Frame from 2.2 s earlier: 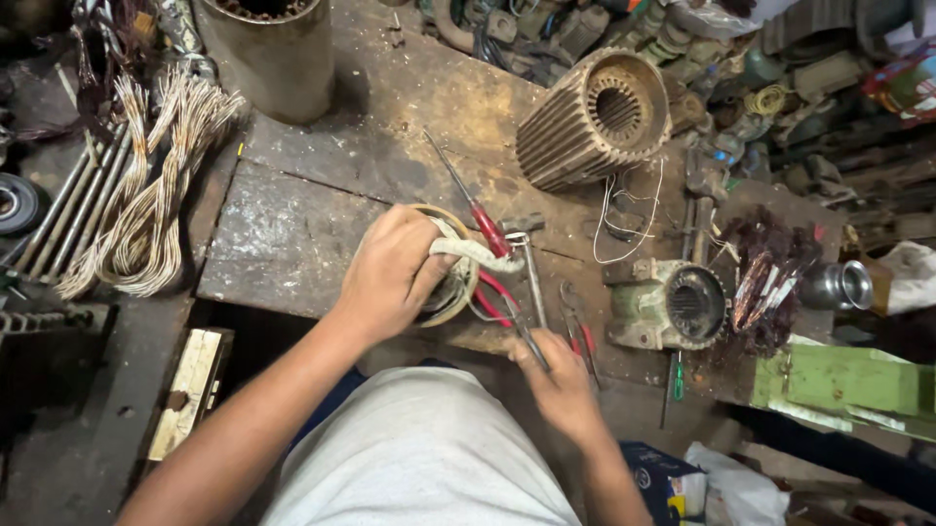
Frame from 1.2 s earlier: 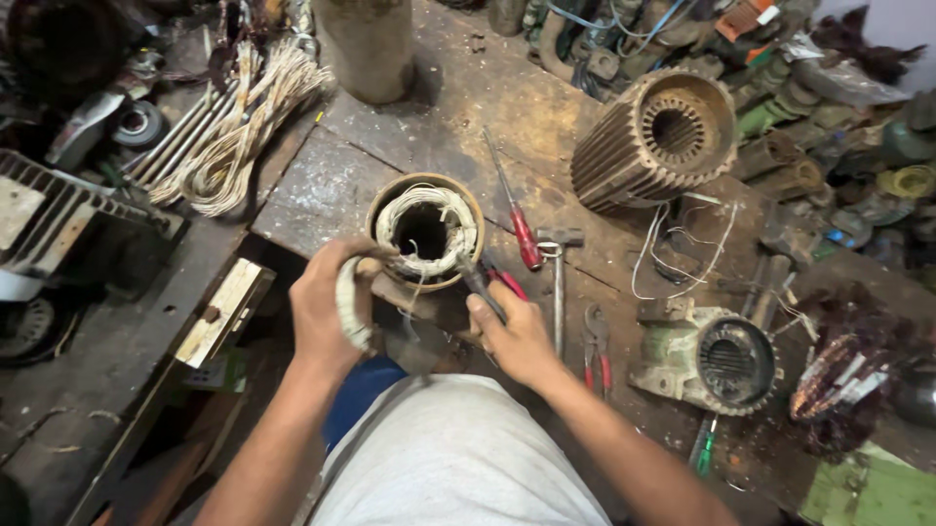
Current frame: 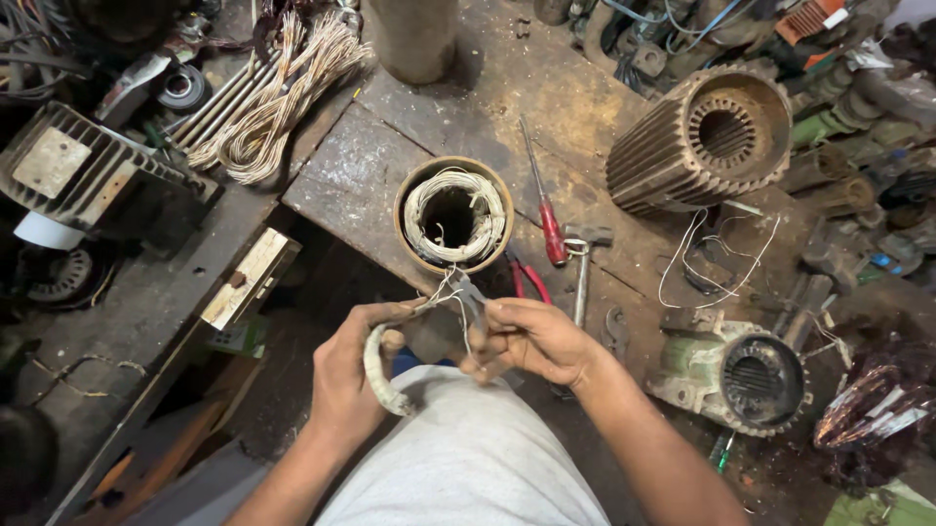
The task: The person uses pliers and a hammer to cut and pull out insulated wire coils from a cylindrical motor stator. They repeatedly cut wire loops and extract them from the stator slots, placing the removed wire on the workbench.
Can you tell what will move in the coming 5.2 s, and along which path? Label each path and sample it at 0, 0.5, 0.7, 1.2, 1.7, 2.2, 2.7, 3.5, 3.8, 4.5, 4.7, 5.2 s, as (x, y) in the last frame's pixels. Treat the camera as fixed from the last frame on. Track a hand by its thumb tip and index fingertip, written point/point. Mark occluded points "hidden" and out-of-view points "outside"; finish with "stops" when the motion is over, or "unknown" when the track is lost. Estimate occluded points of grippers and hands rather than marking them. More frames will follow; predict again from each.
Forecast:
cylindrical stator with white wire coils: (453, 216) (453, 216) (453, 216) (453, 216) (453, 216) (453, 216) (454, 189) (444, 185) (442, 185) (458, 201) (457, 201) (449, 192)
curved white wire coil piece: (374, 358) (200, 347) (268, 313) (642, 237) (670, 241) stops
small bare steel pliers: (472, 307) (496, 334) (559, 347) (585, 389) (582, 395) (508, 301) (449, 194) (463, 219) (441, 243) (441, 216) (439, 205) (431, 195)
left hand: (405, 330)/(402, 311) (252, 330)/(274, 317) (337, 295)/(344, 298) (681, 276)/(643, 211) (470, 328)/(462, 320) (362, 232)/(355, 221) (437, 245)/(432, 206) (438, 249)/(444, 176) (431, 252)/(436, 176) (463, 207)/(460, 195) (453, 203)/(455, 186) (442, 175)/(457, 150)
right hand: (494, 304)/(474, 330) (491, 344)/(492, 333) (547, 356)/(539, 359) (562, 397)/(553, 399) (576, 412)/(564, 413) (515, 346)/(508, 344) (493, 308)/(508, 277) (507, 297)/(532, 306) (472, 299)/(462, 314) (482, 307)/(492, 289) (485, 307)/(498, 277) (479, 306)/(504, 283)

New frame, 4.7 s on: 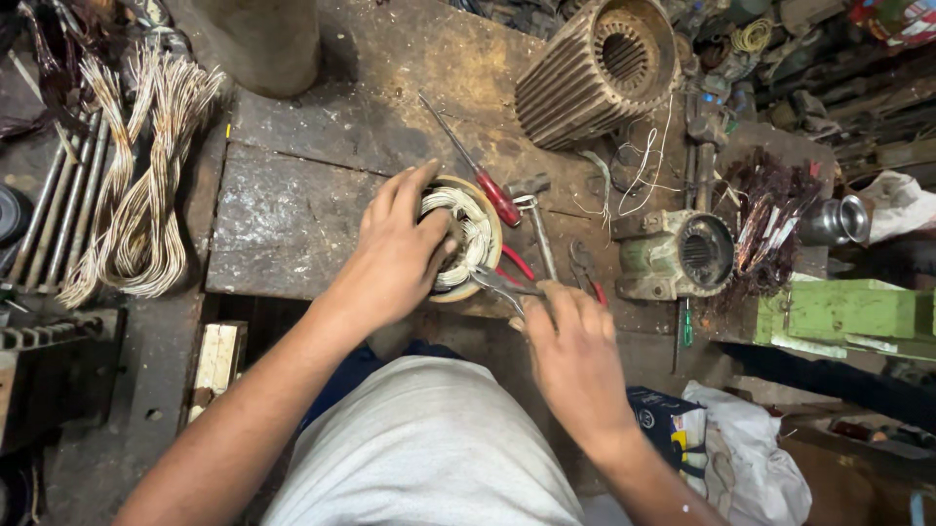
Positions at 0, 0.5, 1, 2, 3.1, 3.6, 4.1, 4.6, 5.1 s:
cylindrical stator with white wire coils: (446, 238) (438, 234) (428, 215) (400, 241) (413, 250) (427, 261) (420, 243) (410, 238) (403, 231)
small bare steel pliers: (509, 291) (509, 296) (504, 288) (536, 287) (547, 204) stops
large cutters with red handle sleeves: (586, 276) (586, 276) (586, 276) (586, 276) (576, 293) (584, 293) (548, 317) (488, 280) (472, 259)
left hand: (452, 246)/(445, 227) (431, 224)/(436, 192) (426, 210)/(426, 188) (496, 218)/(426, 170) (498, 228)/(447, 200) (426, 224)/(392, 215) (436, 244)/(412, 231) (417, 246)/(395, 226) (406, 246)/(378, 210)
right hand: (528, 331)/(529, 299) (523, 333)/(534, 300) (513, 311)/(530, 304) (536, 297)/(539, 299) (579, 339)/(593, 319) (593, 313)/(588, 320) (589, 364)/(592, 337) (546, 317)/(529, 269) (526, 262)/(493, 221)

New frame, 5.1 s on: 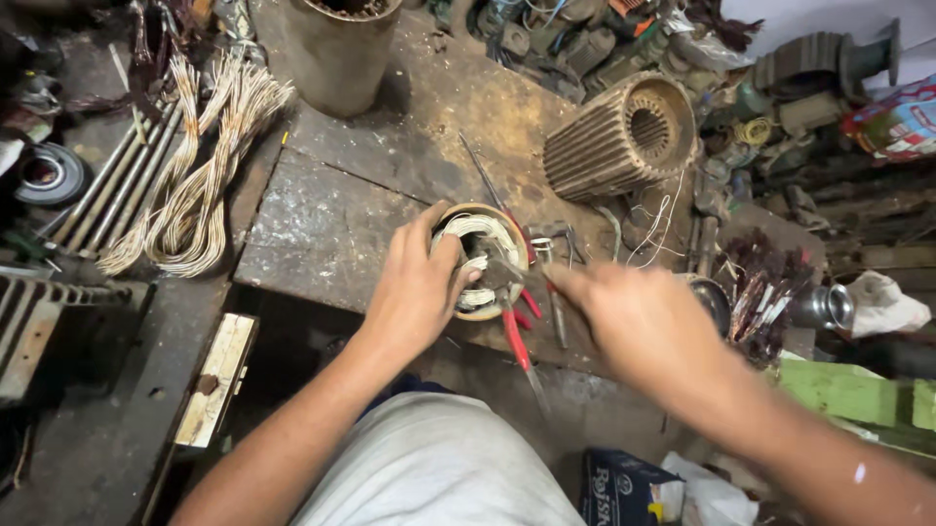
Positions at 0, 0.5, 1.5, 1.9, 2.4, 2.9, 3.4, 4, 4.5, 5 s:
cylindrical stator with white wire coils: (471, 262) (455, 264) (455, 264) (477, 265) (482, 280) (479, 274) (483, 276) (476, 278) (472, 267) (497, 284)
large cutters with red handle sleeves: (519, 300) (535, 315) (504, 316) (572, 356) (510, 246) (549, 259) (593, 330) (598, 325) (613, 329) (610, 371)
left hand: (475, 274)/(458, 239) (506, 365)/(552, 323) (526, 367)/(556, 363) (506, 300)/(483, 255) (481, 261)/(471, 279) (487, 324)/(484, 258) (502, 312)/(500, 248) (493, 320)/(478, 290) (472, 261)/(469, 246) (497, 302)/(485, 272)
right hand: (583, 309)/(557, 268) (555, 346)/(561, 321) (482, 384)/(496, 366) (548, 394)/(545, 377) (493, 294)/(530, 250) (532, 290)/(552, 265) (575, 359)/(580, 341) (588, 353)/(586, 335) (605, 360)/(613, 332) (628, 396)/(630, 370)

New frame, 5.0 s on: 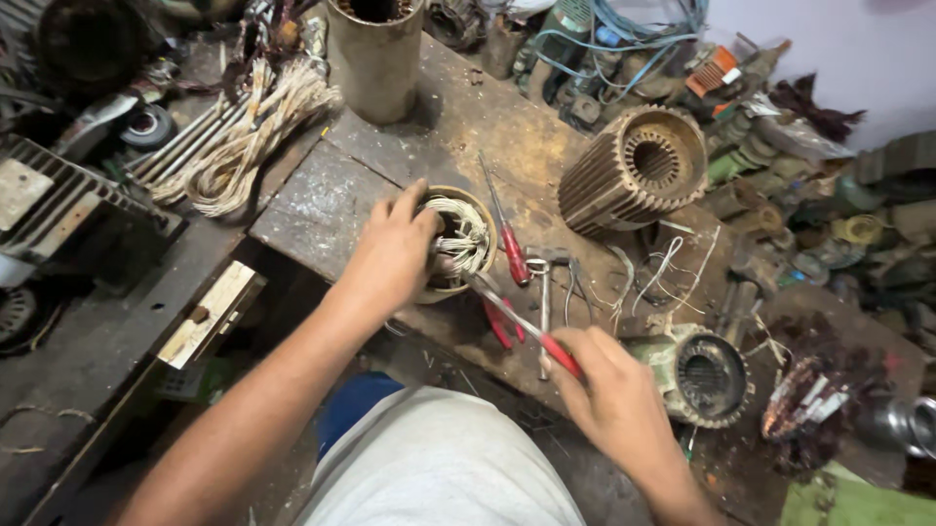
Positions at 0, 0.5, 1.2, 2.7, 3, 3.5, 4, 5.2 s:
cylindrical stator with white wire coils: (446, 243) (442, 239) (425, 230) (445, 235) (450, 246) (436, 236) (436, 236) (448, 238)
large cutters with red handle sleeves: (519, 321) (488, 275) (509, 292) (470, 273) (471, 270) (596, 300) (602, 373) (529, 344)
left hand: (441, 258)/(431, 225) (430, 244)/(422, 234) (511, 314)/(538, 265) (428, 252)/(426, 156) (432, 251)/(427, 169) (453, 230)/(506, 182) (489, 241)/(486, 231) (448, 263)/(500, 184)
right hand: (548, 363)/(554, 336) (527, 257)/(533, 254) (530, 319)/(544, 306) (478, 319)/(510, 320) (492, 310)/(510, 311) (618, 354)/(641, 338) (617, 428)/(633, 425) (558, 394)/(572, 382)

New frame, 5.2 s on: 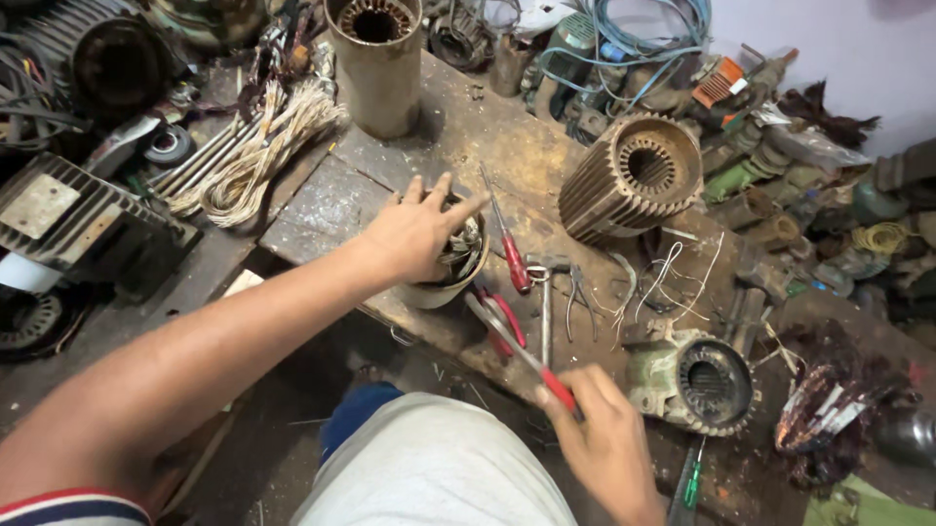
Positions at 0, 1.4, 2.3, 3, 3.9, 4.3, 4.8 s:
cylindrical stator with white wire coils: (439, 245) (415, 213) (415, 213) (415, 213) (415, 213) (415, 213) (444, 215)
large cutters with red handle sleeves: (516, 348) (490, 297) (505, 335) (504, 350) (501, 329) (500, 322) (480, 265)
left hand: (438, 269)/(488, 192) (495, 333)/(505, 255) (521, 327)/(522, 316) (519, 333)/(522, 321) (533, 353)/(537, 351) (471, 305)/(499, 290) (435, 251)/(435, 201)
right hand: (546, 397)/(559, 386) (518, 270)/(523, 251) (523, 379)/(515, 424) (469, 364)/(497, 403) (497, 394)/(507, 404) (484, 349)/(499, 344) (503, 302)/(525, 293)

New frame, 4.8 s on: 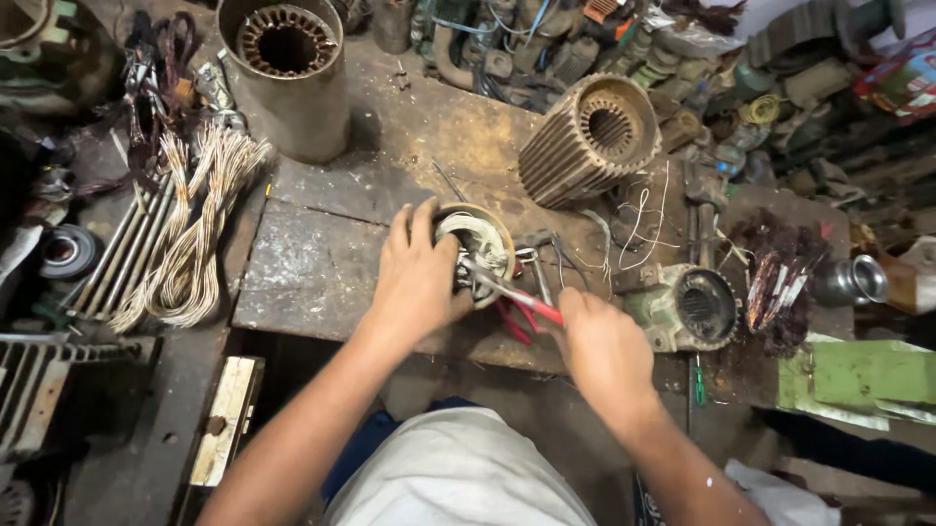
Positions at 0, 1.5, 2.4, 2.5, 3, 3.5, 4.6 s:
cylindrical stator with white wire coils: (461, 256) (462, 291) (440, 274) (442, 271) (457, 280) (466, 279) (440, 266)
large cutters with red handle sleeves: (515, 297) (600, 304) (587, 333) (583, 333) (583, 336) (576, 356) (493, 306)
left hand: (463, 295)/(447, 245) (503, 321)/(460, 312) (498, 283)/(462, 290) (510, 283)/(467, 285) (473, 305)/(444, 283) (462, 281)/(454, 264) (432, 282)/(437, 261)
right hand: (550, 327)/(569, 313) (617, 340)/(602, 345) (608, 371)/(595, 370) (607, 373)/(594, 371) (609, 379)/(597, 376) (617, 401)/(614, 384) (532, 338)/(519, 284)

